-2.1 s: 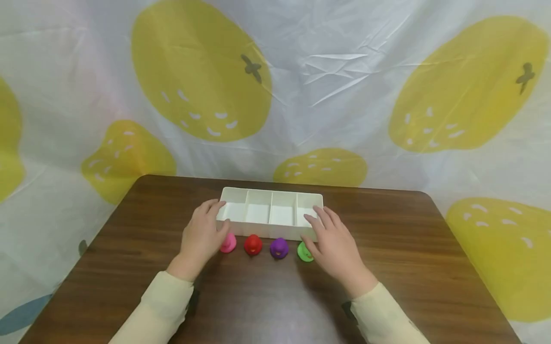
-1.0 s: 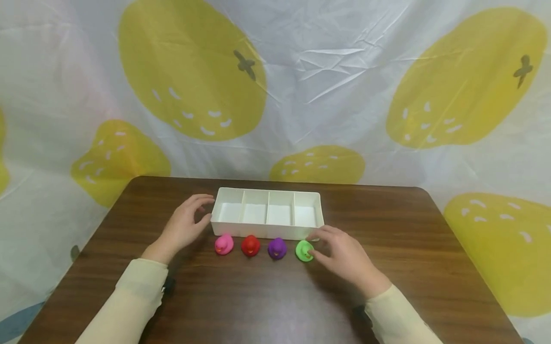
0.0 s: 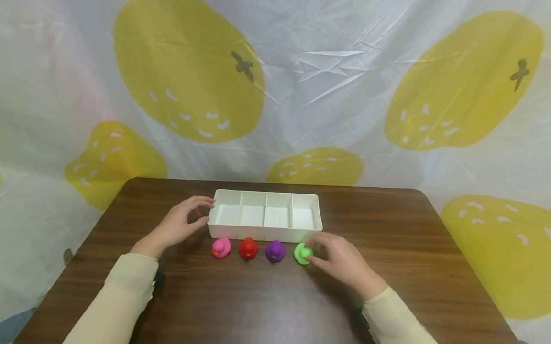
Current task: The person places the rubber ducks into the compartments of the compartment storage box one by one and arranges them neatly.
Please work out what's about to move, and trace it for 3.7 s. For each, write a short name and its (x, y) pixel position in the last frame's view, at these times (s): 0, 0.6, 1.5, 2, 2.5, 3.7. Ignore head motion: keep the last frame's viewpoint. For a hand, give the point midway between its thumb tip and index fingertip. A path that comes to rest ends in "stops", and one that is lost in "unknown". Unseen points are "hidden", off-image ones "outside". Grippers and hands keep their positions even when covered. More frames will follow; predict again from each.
green rubber duck: (303, 253) (305, 253) (300, 245) (298, 238) (292, 232) (259, 225)
right hand: (307, 249) (309, 249) (303, 242) (301, 235) (297, 230) (265, 221)

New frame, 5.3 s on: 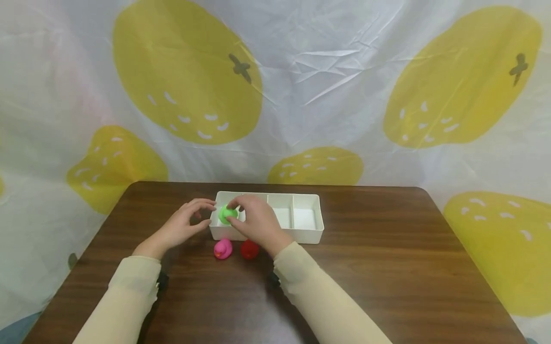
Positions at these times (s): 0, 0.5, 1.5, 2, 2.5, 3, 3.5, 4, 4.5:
right hand: (234, 211) (233, 211) (233, 214) (234, 215) (233, 215) (237, 212) (242, 210) (254, 215) (263, 215)

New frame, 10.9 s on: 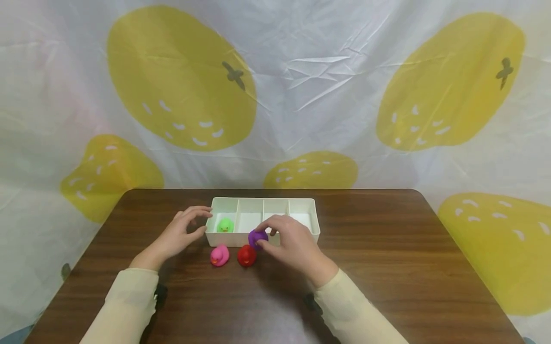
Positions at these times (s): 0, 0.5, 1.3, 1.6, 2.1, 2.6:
purple rubber duck: (257, 239) (255, 234) (253, 230) (253, 228) (252, 224) (251, 221)
right hand: (262, 233) (259, 230) (258, 225) (257, 224) (255, 221) (253, 217)

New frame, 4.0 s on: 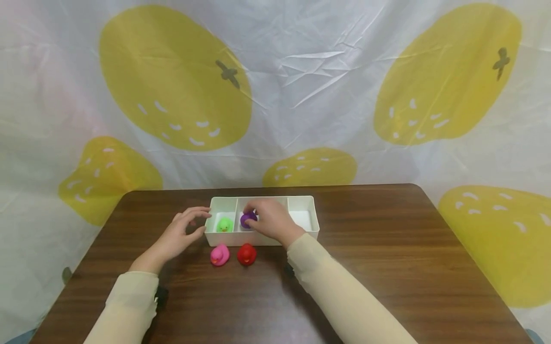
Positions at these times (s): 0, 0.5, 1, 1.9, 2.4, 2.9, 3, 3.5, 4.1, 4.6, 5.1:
right hand: (251, 216) (252, 217) (253, 218) (256, 214) (252, 221) (252, 224) (252, 224) (251, 228) (251, 234) (249, 241) (249, 245)

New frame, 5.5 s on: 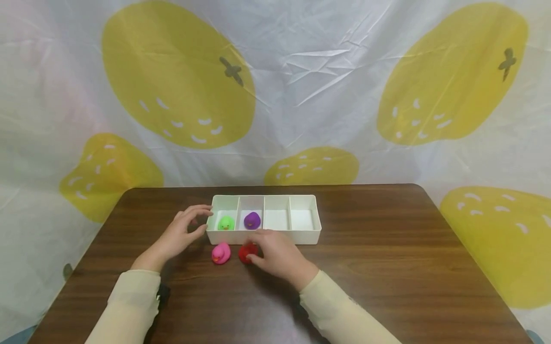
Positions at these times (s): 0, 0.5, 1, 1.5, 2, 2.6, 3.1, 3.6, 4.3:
red rubber duck: (247, 253) (247, 254) (246, 255) (246, 253) (248, 249) (250, 245) (251, 244) (253, 241) (257, 235)
right hand: (251, 247) (251, 249) (250, 249) (250, 248) (252, 243) (254, 241) (256, 240) (258, 236) (263, 231)

